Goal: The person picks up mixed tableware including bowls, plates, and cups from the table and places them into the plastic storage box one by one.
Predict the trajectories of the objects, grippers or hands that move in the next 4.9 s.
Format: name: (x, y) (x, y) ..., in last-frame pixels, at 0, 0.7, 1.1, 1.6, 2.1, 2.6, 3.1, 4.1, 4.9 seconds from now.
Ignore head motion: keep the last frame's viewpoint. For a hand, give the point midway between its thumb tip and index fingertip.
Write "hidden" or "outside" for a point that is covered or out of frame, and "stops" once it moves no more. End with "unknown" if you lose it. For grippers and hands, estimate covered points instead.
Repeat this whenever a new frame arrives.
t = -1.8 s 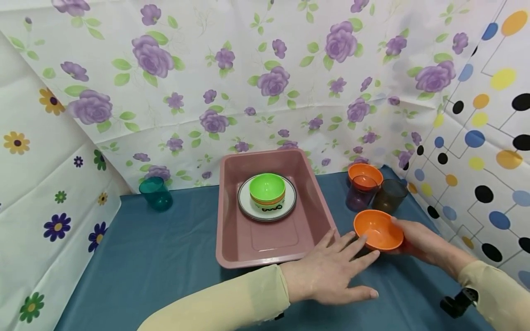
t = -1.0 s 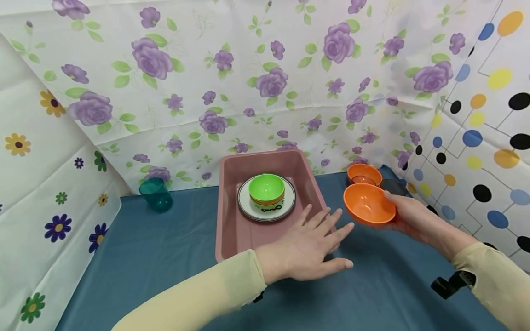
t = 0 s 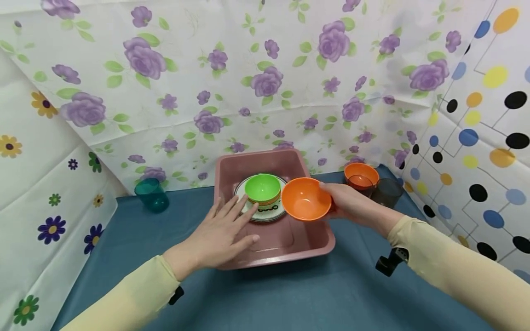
orange plastic bowl: (306, 200) (258, 211) (260, 207) (261, 206) (261, 207) (261, 207) (260, 207) (251, 190) (255, 178)
left hand: (256, 220) (221, 219) (227, 199) (239, 203) (243, 202) (244, 203) (245, 201) (235, 185) (239, 172)
right hand: (310, 187) (262, 197) (264, 194) (265, 193) (265, 193) (265, 193) (266, 193) (279, 192) (276, 210)

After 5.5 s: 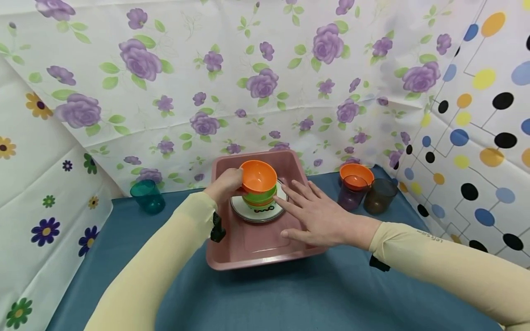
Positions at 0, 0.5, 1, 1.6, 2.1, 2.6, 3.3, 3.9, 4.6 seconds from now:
left hand: (242, 172) (241, 174) (239, 181) (240, 185) (241, 187) (251, 171) (259, 217) (260, 226) (278, 223)

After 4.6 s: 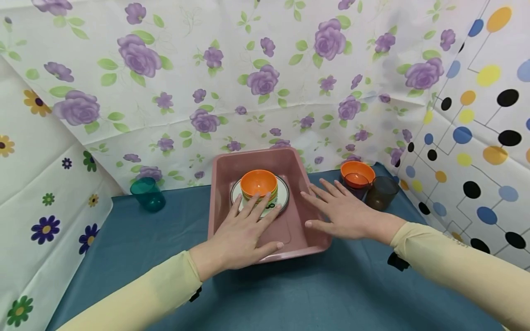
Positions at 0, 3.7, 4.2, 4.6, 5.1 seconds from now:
orange plastic bowl: (358, 174) (358, 174) (358, 163) (358, 157) (358, 151)
left hand: (279, 222) (336, 217) (334, 215) (331, 212) unknown

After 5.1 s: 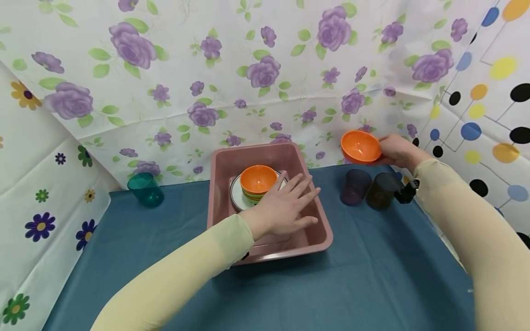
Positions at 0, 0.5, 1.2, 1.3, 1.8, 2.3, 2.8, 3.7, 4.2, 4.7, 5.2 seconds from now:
orange plastic bowl: (361, 147) (349, 162) (312, 189) (304, 194) (274, 215) (274, 213) (273, 213) (269, 215) (268, 219) (268, 218) (259, 213)
right hand: (363, 149) (354, 160) (320, 181) (311, 185) (283, 201) (283, 202) (282, 202) (279, 205) (278, 208) (278, 208) (282, 200)

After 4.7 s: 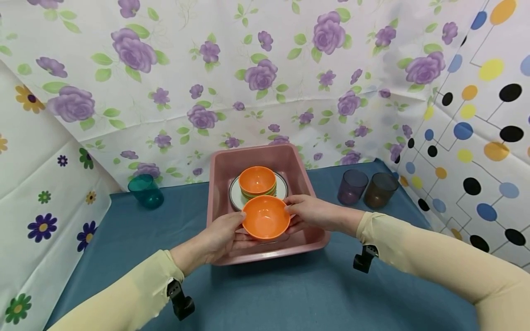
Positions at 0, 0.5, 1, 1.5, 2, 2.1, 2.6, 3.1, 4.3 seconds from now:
orange plastic bowl: (266, 218) (257, 213) (252, 213) (247, 204) (240, 185) (240, 182) (245, 171) (244, 161) (251, 170)
left hand: (250, 214) (242, 210) (237, 209) (233, 202) (225, 183) (225, 180) (229, 169) (229, 157) (234, 169)
right hand: (276, 208) (279, 200) (284, 218) unknown

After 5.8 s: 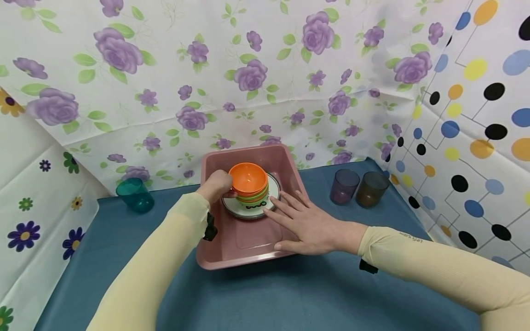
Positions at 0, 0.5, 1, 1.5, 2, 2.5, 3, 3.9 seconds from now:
left hand: (228, 179) (230, 182) (220, 162) (226, 167) (237, 198) (236, 226) (238, 236) (172, 207)

